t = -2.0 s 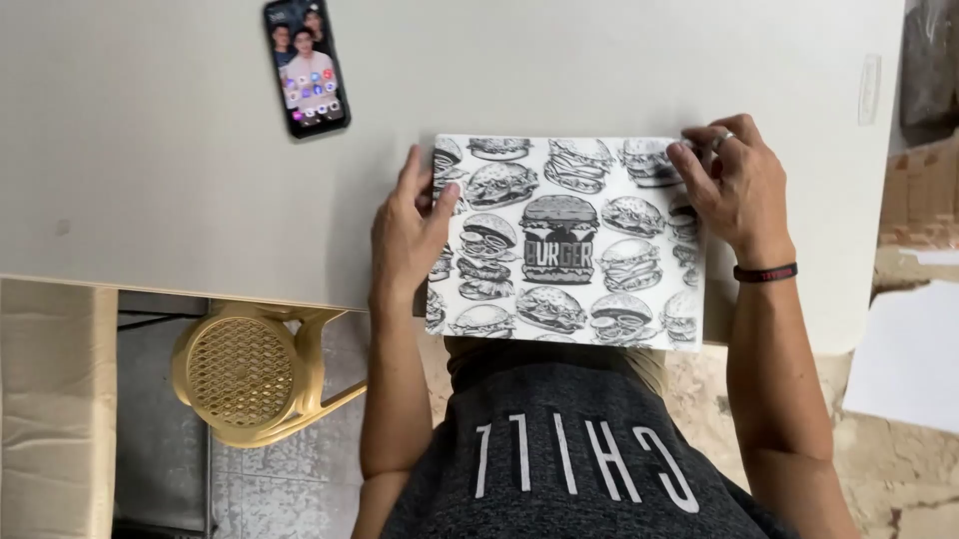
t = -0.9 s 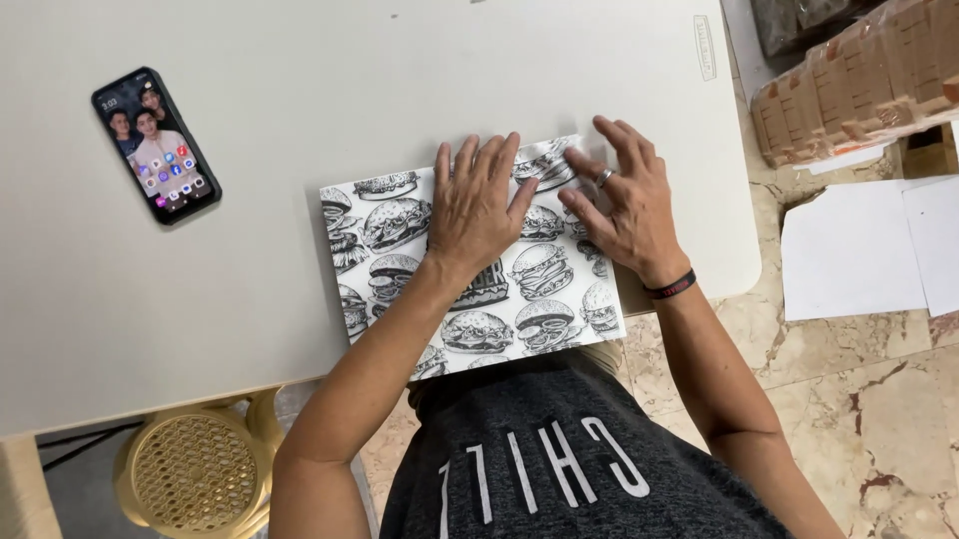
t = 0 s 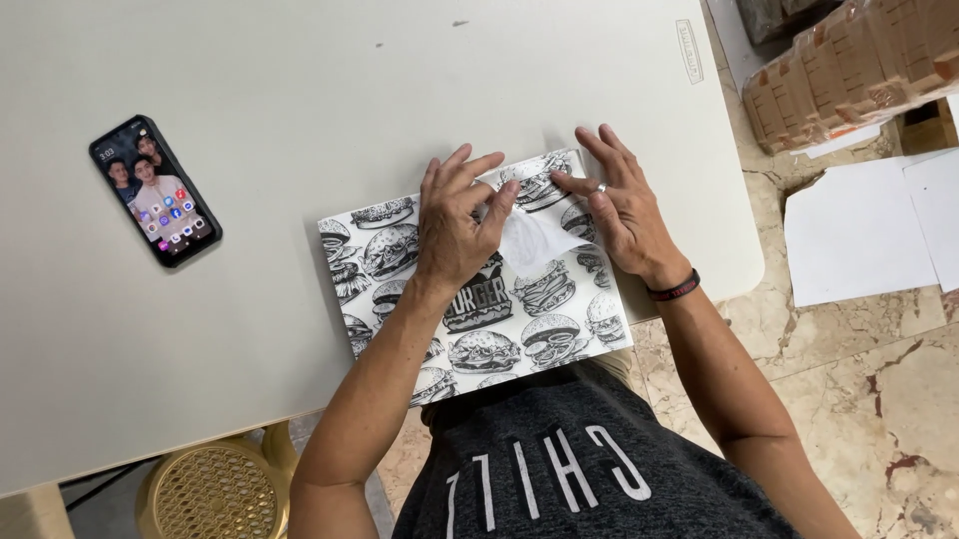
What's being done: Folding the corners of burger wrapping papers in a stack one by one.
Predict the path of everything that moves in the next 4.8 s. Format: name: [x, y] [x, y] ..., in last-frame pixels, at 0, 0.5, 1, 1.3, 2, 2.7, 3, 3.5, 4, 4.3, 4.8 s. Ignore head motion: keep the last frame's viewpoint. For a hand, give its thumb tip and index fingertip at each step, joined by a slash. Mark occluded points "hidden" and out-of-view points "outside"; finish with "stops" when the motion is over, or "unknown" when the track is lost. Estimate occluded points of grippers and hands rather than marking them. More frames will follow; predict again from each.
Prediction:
left hand: [520, 186]/[501, 220] [503, 183]/[497, 195] [501, 179]/[503, 213] [514, 184]/[504, 216] [498, 179]/[497, 208] [519, 194]/[506, 180] [521, 203]/[515, 203] [505, 186]/[498, 188] [509, 187]/[498, 204] [506, 179]/[502, 213] [496, 184]/[492, 207]
right hand: [594, 196]/[553, 176] [621, 192]/[573, 151] [613, 186]/[575, 143] [607, 186]/[574, 147] [605, 173]/[564, 165] [610, 172]/[567, 162] [608, 173]/[565, 167] [626, 177]/[575, 147] [601, 189]/[556, 161] [600, 182]/[560, 173] [608, 174]/[567, 171]

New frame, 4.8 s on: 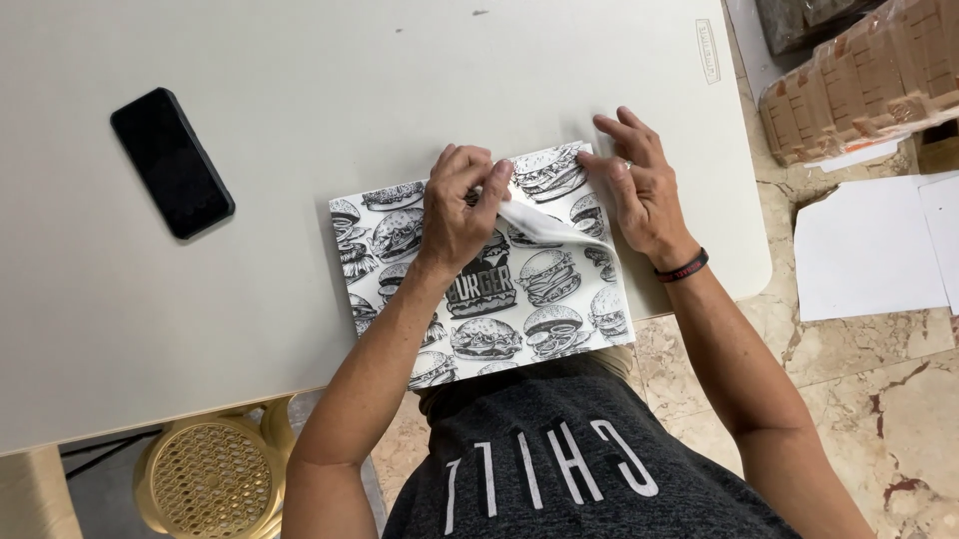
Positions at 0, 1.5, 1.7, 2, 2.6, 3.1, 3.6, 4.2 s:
right hand: [618, 166]/[577, 162] [614, 167]/[575, 163] [601, 177]/[563, 171] [616, 180]/[568, 167] [623, 169]/[580, 148] [600, 179]/[564, 174] [611, 169]/[573, 163] [613, 167]/[578, 157]

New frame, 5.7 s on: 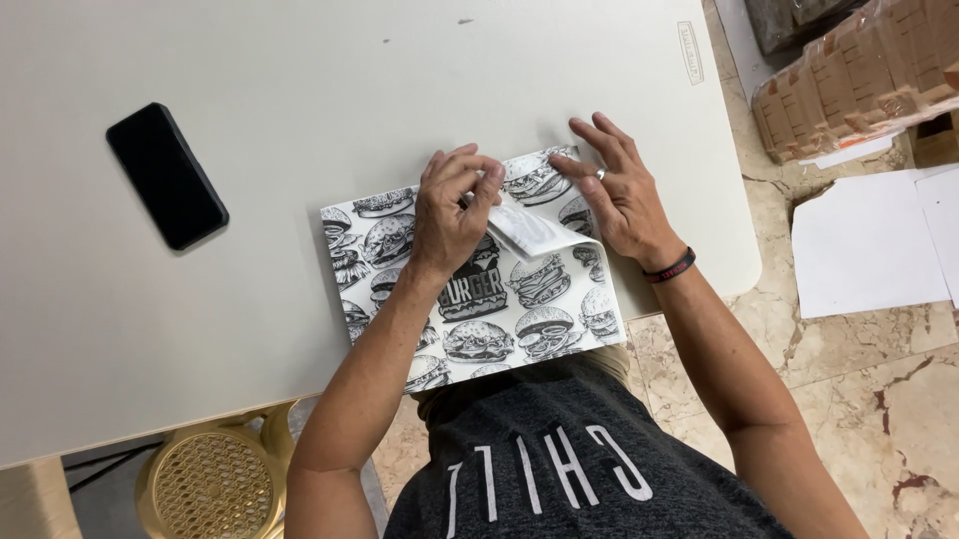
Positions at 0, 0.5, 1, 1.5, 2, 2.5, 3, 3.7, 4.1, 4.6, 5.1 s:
left hand: [501, 169]/[497, 203] [485, 167]/[488, 180] [499, 169]/[495, 201] [507, 177]/[490, 134] [180, 178]/[145, 163] [144, 232]/[88, 217] outside [451, 272]/[450, 275] [516, 190]/[528, 167] [503, 165]/[508, 195] [492, 155]/[502, 200]
right hand: [584, 179]/[550, 159] [604, 164]/[565, 155] [598, 184]/[561, 147] [562, 210]/[561, 198] [561, 202]/[560, 193] [563, 203]/[560, 193] [562, 202]/[560, 177] [560, 200]/[561, 188] [557, 204]/[555, 195] [602, 173]/[573, 146] [579, 170]/[563, 152]

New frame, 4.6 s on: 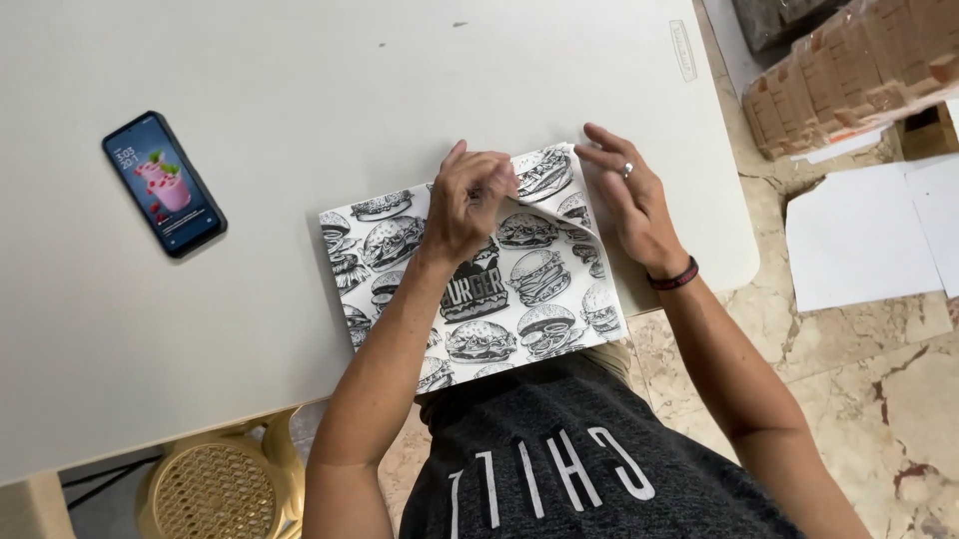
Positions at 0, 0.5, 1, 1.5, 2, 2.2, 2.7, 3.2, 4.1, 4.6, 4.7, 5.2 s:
left hand: [506, 169]/[511, 198] [495, 159]/[505, 203] [494, 153]/[496, 193] [507, 150]/[527, 143] [505, 160]/[507, 194] [498, 161]/[501, 203] [484, 155]/[492, 179] [508, 164]/[496, 206] [514, 189]/[516, 172] [507, 197]/[508, 200] [506, 202]/[502, 209] [515, 197]/[521, 178]
right hand: [605, 174]/[575, 148] [581, 172]/[564, 155] [576, 161]/[559, 141] [598, 177]/[571, 162] [621, 168]/[594, 129] [567, 193]/[567, 182] [595, 171]/[562, 148] [585, 181]/[556, 150] [561, 179]/[567, 185] [575, 173]/[572, 179] [570, 173]/[573, 179] [554, 185]/[566, 186]

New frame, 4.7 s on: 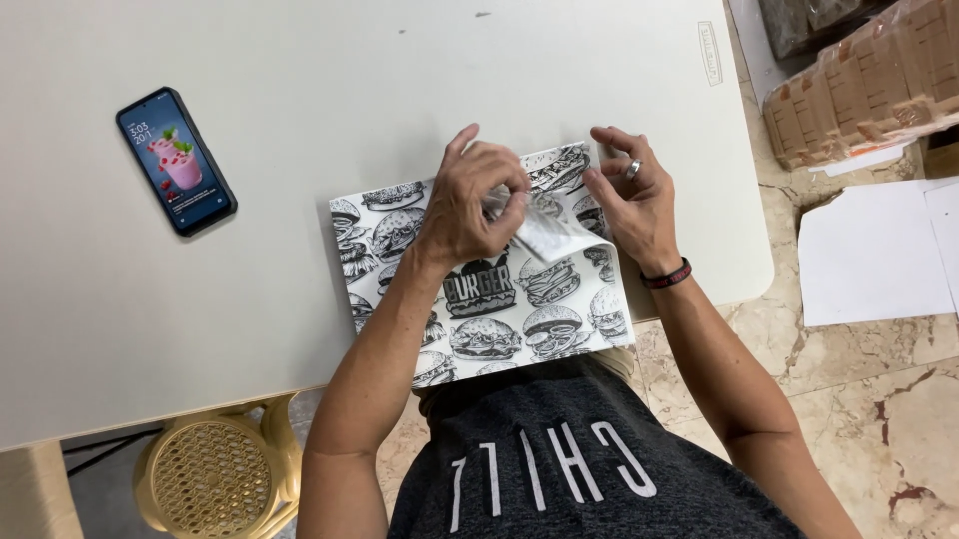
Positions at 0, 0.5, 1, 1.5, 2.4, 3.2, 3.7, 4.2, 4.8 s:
left hand: [521, 198]/[517, 204] [531, 194]/[539, 174] [534, 199]/[523, 210] [531, 193]/[539, 174] [522, 198]/[526, 195] [514, 160]/[532, 132] [502, 155]/[523, 149] [516, 155]/[518, 193] [530, 171]/[505, 198]
right hand: [589, 172]/[591, 178] [572, 183]/[584, 185] [588, 176]/[588, 184] [573, 184]/[583, 189] [582, 179]/[587, 186] [572, 199]/[569, 182] [580, 210]/[590, 140] [598, 175]/[574, 151] [593, 183]/[565, 158]

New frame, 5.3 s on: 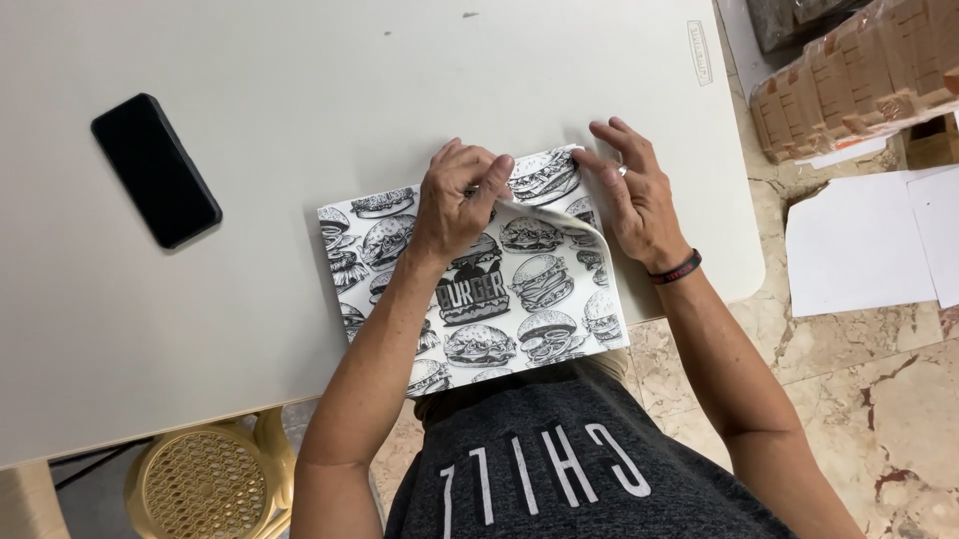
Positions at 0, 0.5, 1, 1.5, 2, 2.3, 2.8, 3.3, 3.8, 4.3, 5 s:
left hand: [511, 165]/[508, 200] [529, 179]/[501, 202] [529, 192]/[513, 186] [519, 183]/[509, 203] [525, 193]/[517, 187] [526, 194]/[511, 184] [517, 184]/[523, 174] [518, 181]/[526, 173] [517, 186]/[527, 178] [498, 203]/[502, 204] [562, 233]/[544, 210]
right hand: [611, 172]/[573, 151] [600, 185]/[563, 154] [614, 176]/[574, 153] [614, 175]/[573, 157] [602, 188]/[563, 156] [610, 206]/[585, 154] [602, 174]/[598, 210] [597, 171]/[586, 193] [591, 174]/[584, 190] [574, 182]/[577, 181] [569, 187]/[578, 188]

